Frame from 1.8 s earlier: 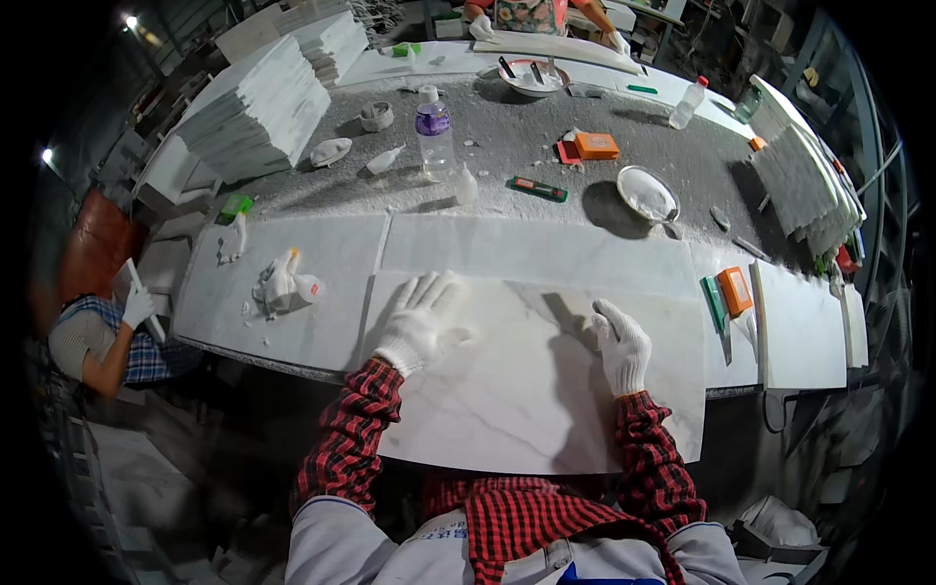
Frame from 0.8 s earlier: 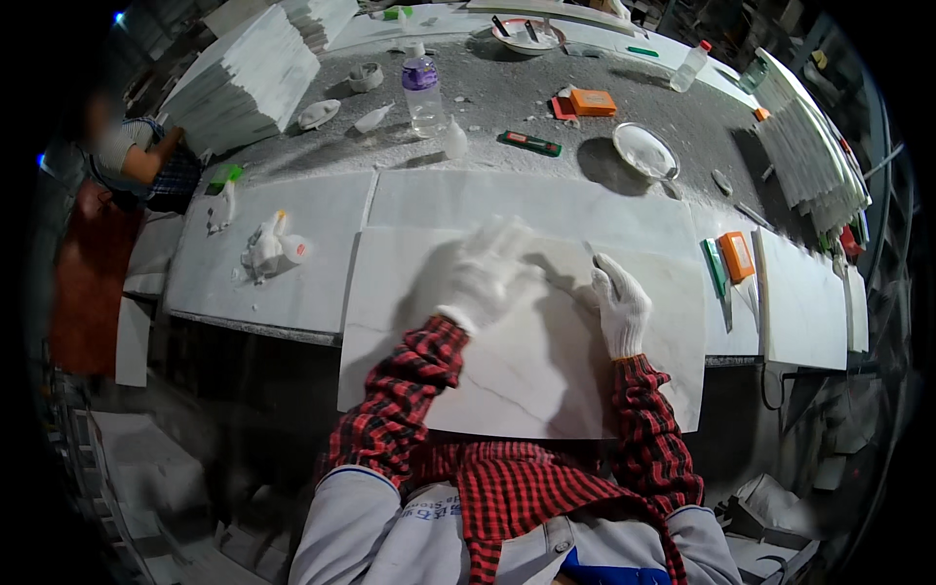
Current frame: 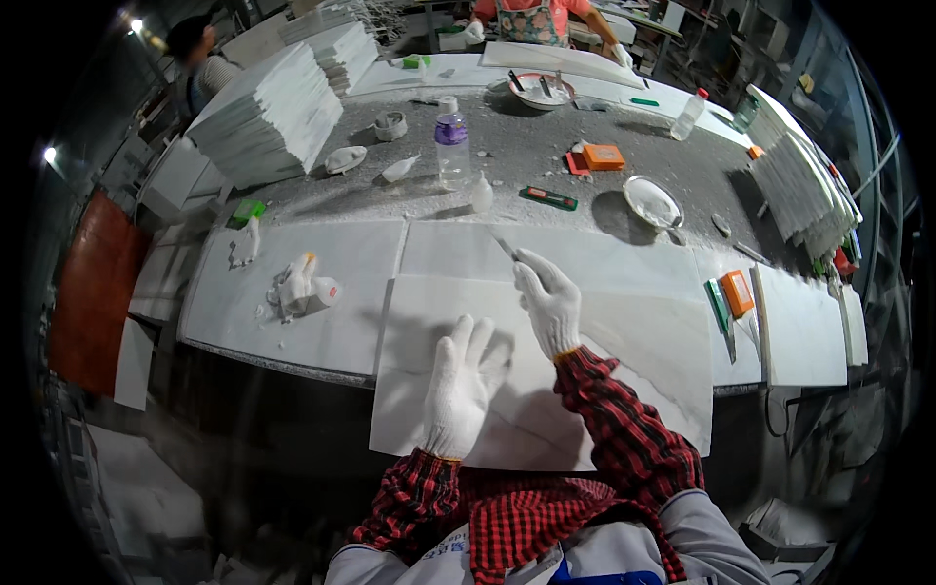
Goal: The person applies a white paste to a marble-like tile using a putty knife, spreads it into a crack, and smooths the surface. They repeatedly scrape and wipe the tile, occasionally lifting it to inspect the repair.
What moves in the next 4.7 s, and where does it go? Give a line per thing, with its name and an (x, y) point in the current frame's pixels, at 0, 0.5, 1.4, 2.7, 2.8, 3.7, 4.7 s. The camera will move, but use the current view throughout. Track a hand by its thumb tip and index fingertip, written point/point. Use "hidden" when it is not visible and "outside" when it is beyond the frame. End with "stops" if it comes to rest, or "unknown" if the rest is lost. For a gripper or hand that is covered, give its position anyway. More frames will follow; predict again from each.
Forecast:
flat metal scraper blade: (507, 249) (467, 368) (474, 296) (597, 346) (585, 343) (583, 326) (627, 238)
left hand: (444, 335)/(470, 317) (465, 364)/(465, 357) (410, 370)/(390, 324) (473, 339)/(459, 295) (492, 348)/(477, 301) (538, 335)/(541, 298) (532, 349)/(521, 274)
right hand: (516, 274)/(514, 259) (476, 389)/(476, 371) (483, 318)/(488, 299) (604, 370)/(604, 346) (599, 365)/(597, 344) (605, 329)/(598, 326) (645, 247)/(641, 251)

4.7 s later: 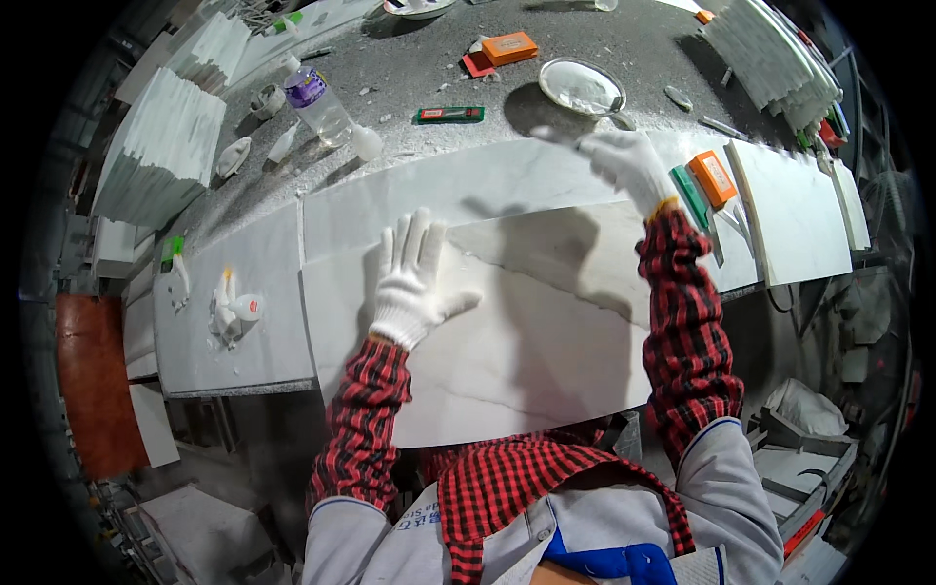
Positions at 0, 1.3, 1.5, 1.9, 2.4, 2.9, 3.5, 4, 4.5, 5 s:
white veined marble tile: (494, 322) (494, 322) (494, 322) (494, 322) (494, 322) (494, 322) (494, 322) (494, 322) (521, 304) (513, 307)
flat metal scraper blade: (557, 137) (565, 141) (600, 122) (512, 234) (609, 103) (593, 97) (598, 102) (598, 102) (598, 102) hidden
left hand: (473, 295)/(433, 216) (470, 302)/(429, 234) (489, 252)/(452, 188) (500, 291)/(447, 241) (565, 304)/(549, 247) (313, 370)/(284, 359) (319, 381)/(340, 388) (312, 385)/(325, 380) stops
right hand: (584, 144)/(582, 148) (585, 144)/(583, 147) (613, 132)/(610, 132) (539, 227)/(535, 222) (618, 110)/(620, 115) (601, 95)/(606, 99) (350, 371)/(337, 324) (626, 232)/(657, 201) (662, 385)/(694, 364) (712, 357)/(694, 345)

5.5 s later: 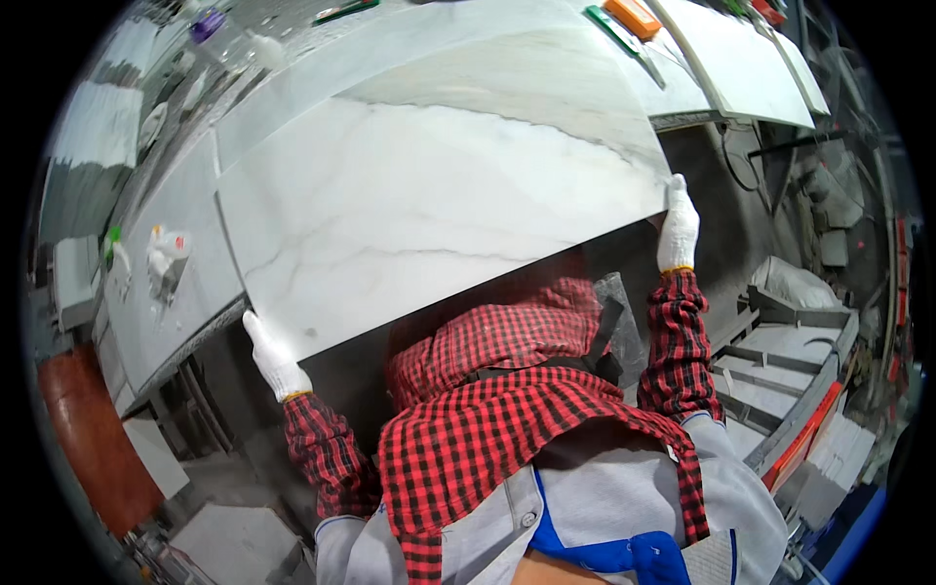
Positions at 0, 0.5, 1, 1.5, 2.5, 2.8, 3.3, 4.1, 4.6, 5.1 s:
white veined marble tile: (446, 173) (430, 179) (427, 172) (425, 175) (414, 190) (411, 190) (417, 195) (407, 157) stops
left hand: (244, 313)/(270, 304) (258, 330)/(278, 317) (263, 332)/(276, 315) (264, 335)/(274, 320) (268, 340)/(288, 323) (269, 344)/(281, 328) (262, 355)/(270, 341) (292, 293)/(259, 276) (524, 315)/(522, 300) (381, 317)/(380, 309)
right hand: (678, 177)/(657, 177) (688, 180)/(667, 173) (683, 181)/(663, 175) (686, 182)/(665, 179) (693, 191)/(692, 186) (696, 193)/(696, 184) (706, 193)/(696, 186) (676, 151)/(659, 163) (691, 172)/(677, 171) (693, 165)/(688, 161)

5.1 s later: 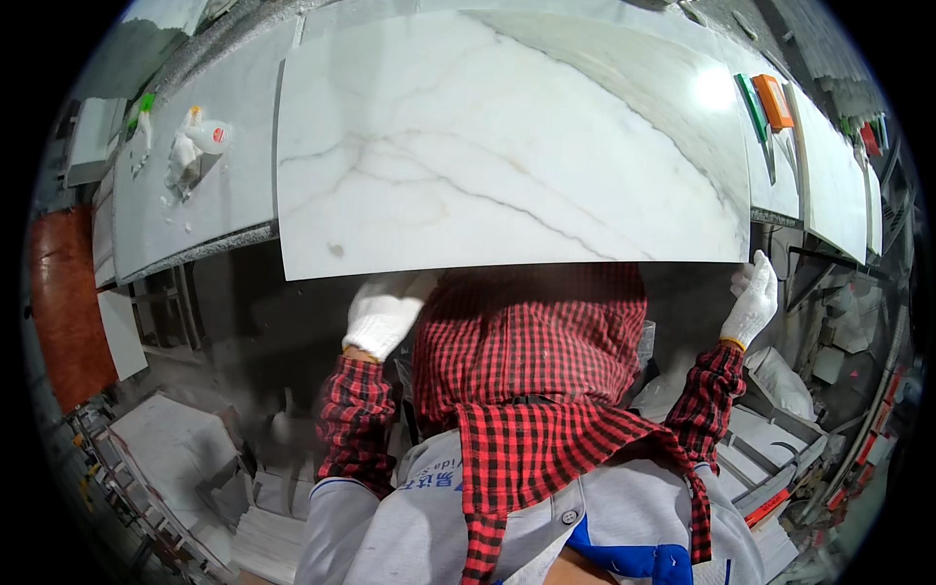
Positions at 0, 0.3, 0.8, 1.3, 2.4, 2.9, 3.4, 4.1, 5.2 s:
flat metal scraper blade: hidden hidden outside outside outside (690, 3) (623, 116) (517, 245) (497, 245)
left hand: (422, 284)/(420, 273) (375, 288)/(369, 282) (294, 252)/(312, 242) (311, 207)/(310, 194) (299, 221)/(304, 206) (295, 220)/(298, 207) (295, 200)/(296, 187) stops
right hand: (764, 260)/(759, 252) (733, 235)/(747, 220) (599, 153)/(588, 136) (495, 61)/(484, 54) (713, 11)/(708, 7) (710, 21)/(704, 17) (673, 143)/(657, 133) (561, 262)/(552, 241) (544, 269)/(537, 239)

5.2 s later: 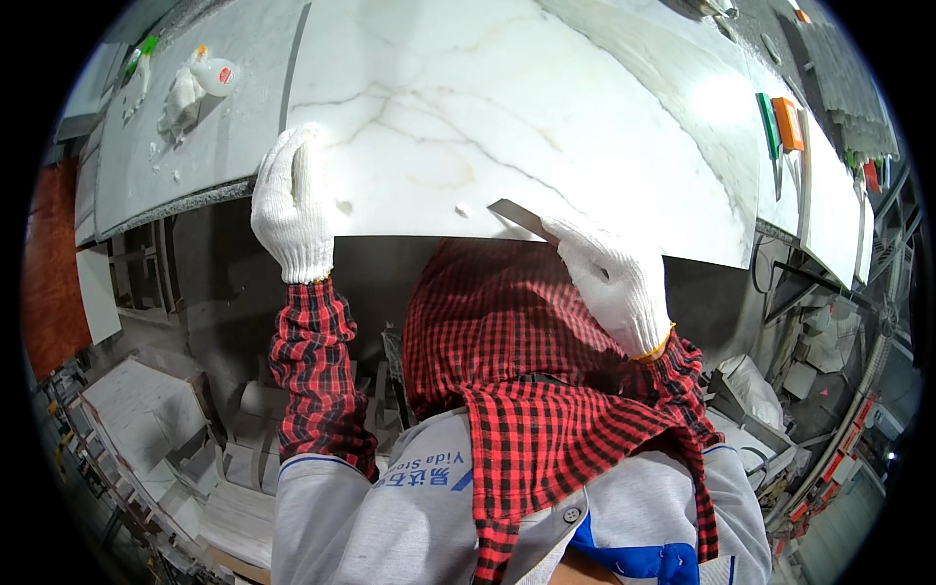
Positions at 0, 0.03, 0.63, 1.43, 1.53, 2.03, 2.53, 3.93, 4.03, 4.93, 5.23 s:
flat metal scraper blade: (521, 218) (521, 217) (485, 220) (665, 156) (670, 153) (667, 146) (678, 160) (671, 151) stops
small white glue bottle with red label: (215, 76) (215, 76) (215, 76) (215, 76) (215, 76) (216, 150) (417, 271) (471, 285) (471, 285) (467, 284) (464, 281)
left hand: (307, 145)/(308, 133) (307, 145)/(308, 132) (307, 145)/(307, 133) (240, 118)/(190, 133) (242, 97)/(195, 105) (235, 148)/(230, 150) (426, 279)/(415, 256) (463, 296)/(458, 300) (464, 296)/(457, 301) (453, 295)/(458, 290) (449, 291)/(456, 287)
right hand: (561, 249)/(557, 217) (564, 248)/(557, 216) (534, 259)/(515, 227) (662, 180)/(661, 150) (663, 172)/(665, 146) (669, 174)/(668, 141) (666, 171)/(663, 144) stops

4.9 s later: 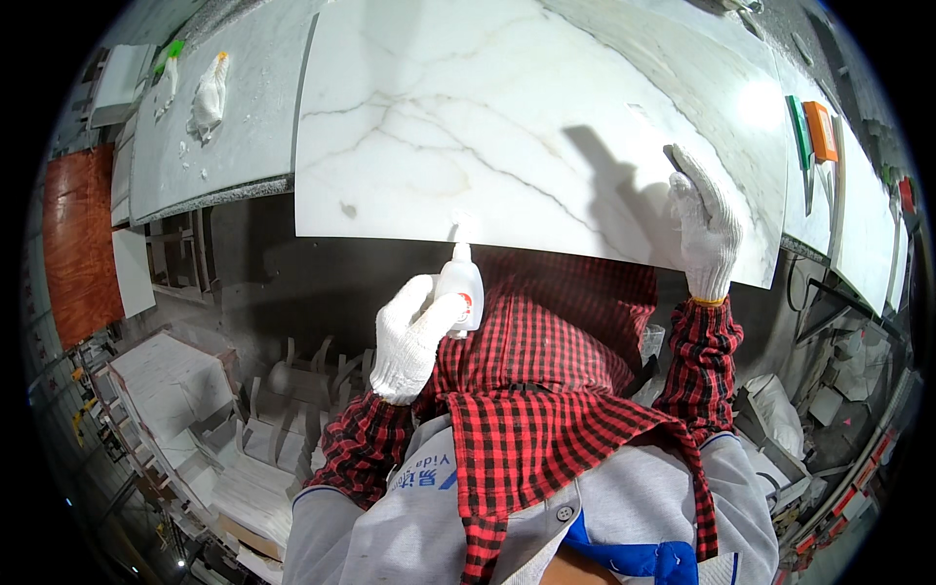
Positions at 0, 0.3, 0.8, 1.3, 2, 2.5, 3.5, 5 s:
flat metal scraper blade: (673, 156) (671, 156) (672, 157) (639, 139) (747, 35) (734, 7) (560, 182) (655, 125)
small white glue bottle with red label: (459, 290) (456, 286) (437, 289) (228, 131) (239, 101) stops
left hand: (451, 298)/(459, 293) (447, 294)/(457, 290) (426, 298)/(430, 280) (240, 140)/(242, 142) (251, 106)/(228, 121) (280, 205)/(246, 194) (451, 254)/(399, 199) (493, 267)/(440, 179)
right hand: (677, 180)/(677, 154) (677, 179)/(677, 152) (673, 178)/(679, 151) (668, 180)/(669, 152) (765, 60)/(758, 55) (755, 23)/(746, 18) (609, 204)/(591, 183) (685, 162)/(682, 138)

